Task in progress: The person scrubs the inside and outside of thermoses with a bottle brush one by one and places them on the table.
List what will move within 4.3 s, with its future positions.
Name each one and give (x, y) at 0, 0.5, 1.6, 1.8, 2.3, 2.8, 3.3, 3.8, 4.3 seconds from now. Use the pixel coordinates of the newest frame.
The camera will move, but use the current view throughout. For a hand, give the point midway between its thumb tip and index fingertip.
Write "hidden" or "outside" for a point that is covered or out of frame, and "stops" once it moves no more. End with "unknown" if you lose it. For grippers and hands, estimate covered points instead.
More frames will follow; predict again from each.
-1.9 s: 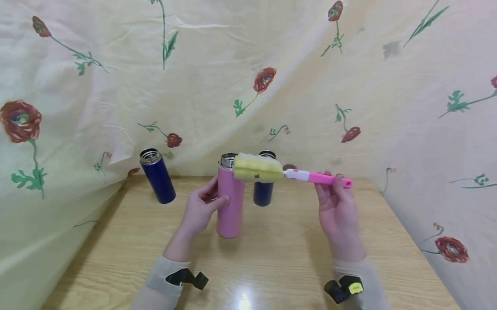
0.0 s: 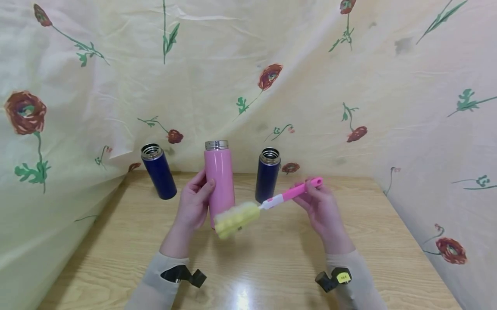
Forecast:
pink thermos: (221, 185) (222, 187) (234, 200) (232, 199) (224, 188) (229, 194) (233, 201) (235, 201) (229, 196)
bottle brush with pink handle and yellow sponge: (270, 203) (271, 206) (292, 175) (290, 176) (271, 203) (276, 198) (287, 179) (295, 174) (281, 189)
left hand: (222, 171) (224, 173) (241, 187) (235, 183) (225, 175) (231, 181) (240, 186) (239, 185) (232, 178)
right hand: (314, 183) (314, 184) (343, 179) (338, 180) (315, 183) (321, 182) (335, 179) (341, 180) (327, 181)

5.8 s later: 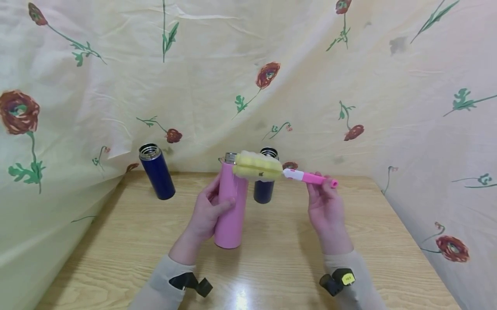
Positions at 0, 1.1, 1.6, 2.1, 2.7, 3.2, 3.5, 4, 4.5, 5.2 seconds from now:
pink thermos: (231, 202) (224, 193) (224, 193) (232, 204) (233, 204) (234, 202) (226, 194) (224, 193) (235, 208) (232, 201)
bottle brush with pink handle and yellow sponge: (288, 173) (276, 196) (273, 210) (290, 177) (295, 172) (289, 179) (278, 191) (272, 211) (291, 176) (286, 182)
left hand: (239, 184) (229, 176) (228, 176) (237, 184) (241, 185) (236, 182) (229, 177) (226, 177) (243, 188) (237, 183)
right hand: (334, 177) (317, 180) (313, 183) (339, 177) (344, 177) (334, 178) (323, 179) (313, 183) (338, 177) (330, 179)

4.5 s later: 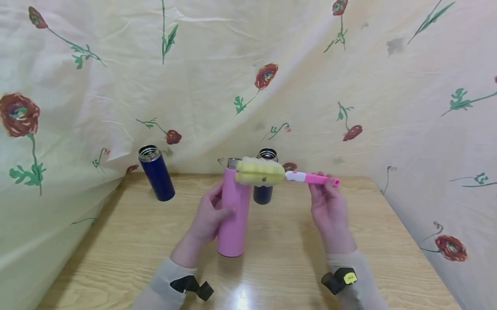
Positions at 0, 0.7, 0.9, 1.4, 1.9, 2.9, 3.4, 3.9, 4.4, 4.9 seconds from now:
pink thermos: (235, 208) (231, 202) (227, 197) (227, 194) (233, 206) (231, 205) (224, 200) (226, 202) (231, 206) (234, 206)
bottle brush with pink handle and yellow sponge: (290, 176) (285, 182) (279, 195) (272, 215) (289, 181) (287, 183) (273, 215) (280, 198) (291, 178) (296, 172)
left hand: (242, 189) (237, 183) (233, 179) (229, 178) (237, 186) (238, 186) (230, 181) (231, 185) (239, 187) (238, 186)
right hand: (337, 176) (329, 178) (321, 180) (310, 185) (331, 176) (327, 178) (312, 186) (324, 180) (337, 178) (341, 177)

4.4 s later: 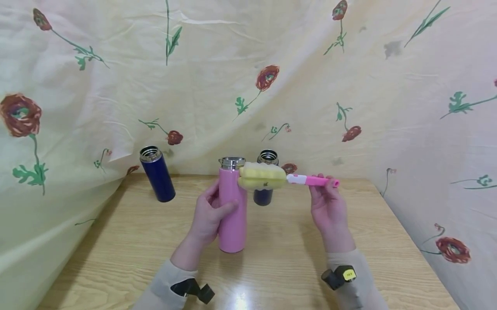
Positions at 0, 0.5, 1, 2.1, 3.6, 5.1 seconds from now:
pink thermos: (233, 206) (236, 206) (229, 199) (189, 198) (149, 198) (129, 203)
bottle brush with pink handle and yellow sponge: (291, 178) (297, 172) (281, 199) (287, 198) (220, 221) (246, 203)
left hand: (241, 187) (240, 186) (233, 180) (192, 189) (141, 186) (124, 193)
right hand: (336, 178) (340, 177) (321, 179) (333, 177) (259, 193) (293, 184)

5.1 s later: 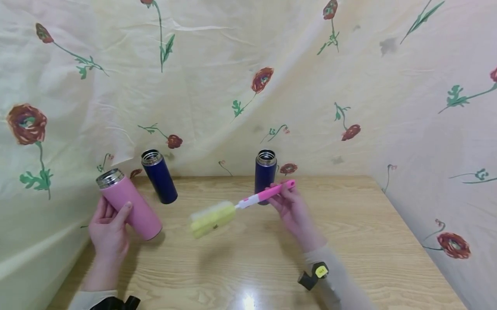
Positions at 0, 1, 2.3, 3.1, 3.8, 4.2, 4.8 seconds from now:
pink thermos: (130, 205) (118, 210) stops
bottle brush with pink handle and yellow sponge: (244, 204) (277, 195) (320, 127) (310, 127) (286, 129) (272, 142) (267, 158)
left hand: (125, 196) (115, 203) (254, 168) (271, 169) stops
right hand: (290, 184) (325, 182) (379, 110) (353, 97) (308, 96) (284, 115) (273, 141)

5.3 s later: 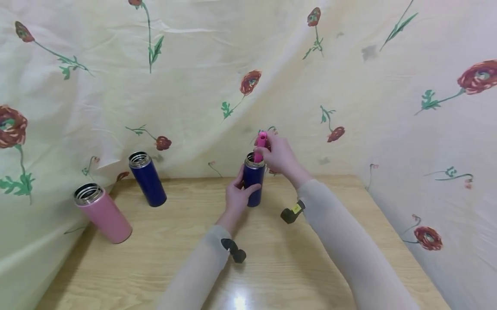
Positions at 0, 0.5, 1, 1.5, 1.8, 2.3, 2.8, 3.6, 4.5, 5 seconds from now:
bottle brush with pink handle and yellow sponge: (258, 159) (266, 175) (267, 189) (272, 192) (284, 187) (287, 185) (268, 191) (285, 187) (282, 185) (292, 185)
dark blue thermos: (253, 180) (249, 192) (246, 203) (250, 205) (249, 202) (250, 199) (249, 202) (250, 201) (248, 198) (247, 199)
left hand: (260, 173) (257, 188) (254, 200) stops
right hand: (264, 147) (284, 159) (288, 176) (301, 176) (324, 167) (329, 165) (291, 182) (328, 165) (322, 166) (338, 169)

